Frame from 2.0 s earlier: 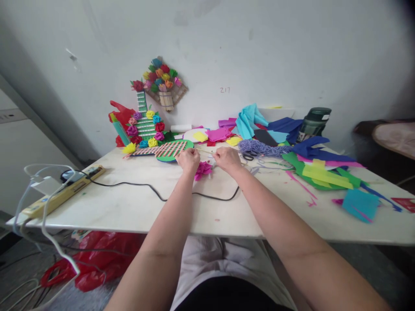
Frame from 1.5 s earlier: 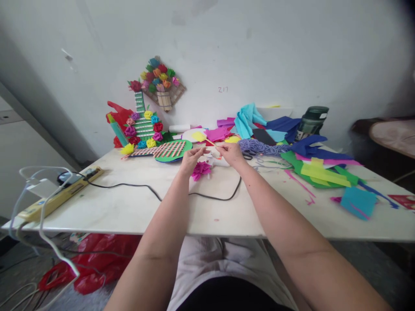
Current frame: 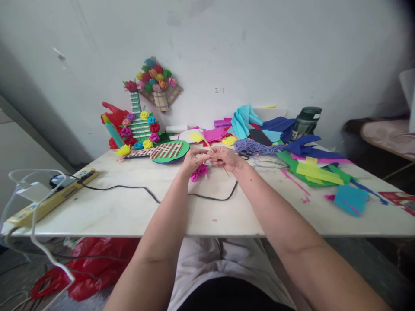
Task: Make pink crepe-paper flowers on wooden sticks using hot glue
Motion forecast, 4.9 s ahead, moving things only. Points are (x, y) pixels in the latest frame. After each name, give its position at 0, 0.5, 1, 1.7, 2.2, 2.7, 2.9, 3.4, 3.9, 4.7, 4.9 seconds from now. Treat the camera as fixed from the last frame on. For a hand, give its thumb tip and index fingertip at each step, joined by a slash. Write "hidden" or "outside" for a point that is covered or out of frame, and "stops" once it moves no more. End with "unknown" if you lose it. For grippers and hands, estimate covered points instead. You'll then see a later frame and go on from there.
thin wooden stick: (213, 152) (229, 137) (230, 136) (226, 141) (229, 142) (216, 147) (215, 147) (212, 147) (212, 145) (212, 146) (215, 144)
right hand: (207, 156)/(213, 156) (219, 137)/(224, 144) (220, 139)/(222, 144) (225, 148)/(227, 151) (230, 148)/(233, 147) (213, 153)/(213, 158) (212, 156)/(211, 158) (213, 156)/(214, 159) stops

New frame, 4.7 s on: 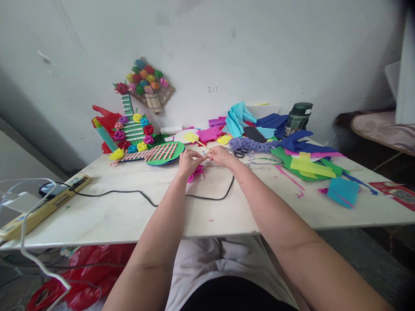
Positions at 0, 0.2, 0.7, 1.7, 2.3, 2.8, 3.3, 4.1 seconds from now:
left hand: (207, 157)/(202, 159) (205, 155)/(201, 158) (205, 155)/(201, 160) (194, 149)/(197, 151) (192, 147)/(190, 152) (189, 145)/(193, 151) (191, 146)/(192, 151) (187, 152)/(186, 154)

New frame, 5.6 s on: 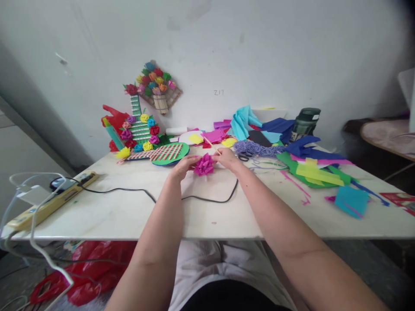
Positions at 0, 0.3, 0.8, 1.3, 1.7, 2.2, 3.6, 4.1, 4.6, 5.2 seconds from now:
thin wooden stick: (212, 145) (213, 145) (213, 145) (213, 147) (214, 145) (213, 144) (212, 145) (212, 151) (211, 156) (207, 157)
right hand: (213, 158)/(213, 159) (213, 158)/(213, 158) (213, 157)/(214, 157) (211, 159)/(211, 157) (212, 158)/(211, 157) (212, 157)/(211, 157) (214, 146)/(210, 150) (210, 157)/(205, 153) (210, 159)/(204, 156) (209, 161)/(202, 159)

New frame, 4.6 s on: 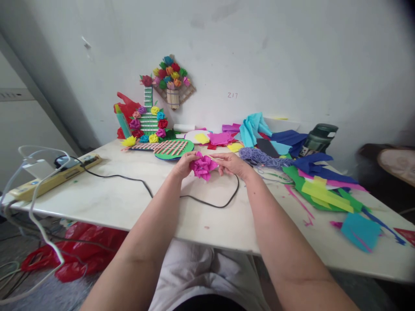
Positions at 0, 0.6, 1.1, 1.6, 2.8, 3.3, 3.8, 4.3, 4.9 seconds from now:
left hand: (200, 159)/(199, 160) (198, 162)/(204, 156) (201, 159)/(200, 160) (202, 161)/(204, 161) (205, 161)/(203, 163) (206, 162)/(203, 164) stops

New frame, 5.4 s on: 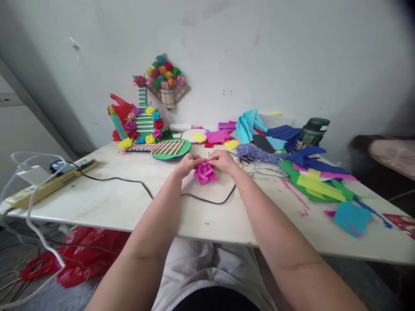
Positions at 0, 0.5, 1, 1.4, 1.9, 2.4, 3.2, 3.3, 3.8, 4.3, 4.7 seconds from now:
left hand: (208, 160)/(202, 165) (207, 162)/(204, 165) (202, 157)/(202, 161) (201, 159)/(198, 160) (201, 159)/(202, 156) (201, 160)/(202, 159) stops

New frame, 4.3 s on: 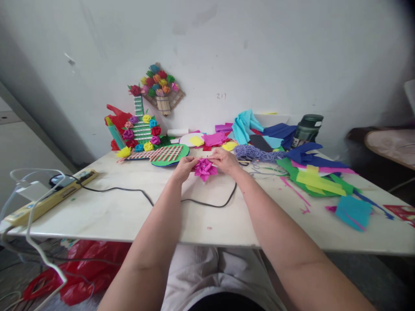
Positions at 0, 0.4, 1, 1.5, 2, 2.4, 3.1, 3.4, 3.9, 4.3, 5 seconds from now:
pink crepe-paper flower: (205, 169) (205, 170) (202, 167) (200, 164) (197, 161) stops
thin wooden stick: (212, 159) (213, 159) (214, 157) (229, 155) hidden hidden hidden hidden hidden hidden hidden
white hot glue gun: hidden hidden (217, 168) (217, 168) (212, 167) (225, 152) (221, 148) stops
left hand: (203, 158)/(200, 164) (203, 161)/(200, 164) (200, 158)/(197, 162) (198, 157)/(195, 161) (197, 154)/(195, 159) (194, 153)/(193, 158) stops
right hand: (209, 160)/(207, 159) (209, 160)/(206, 158) (214, 158)/(213, 157) (230, 163)/(230, 164) (216, 172)/(214, 163) (225, 158)/(227, 157) (218, 159)/(223, 163) stops

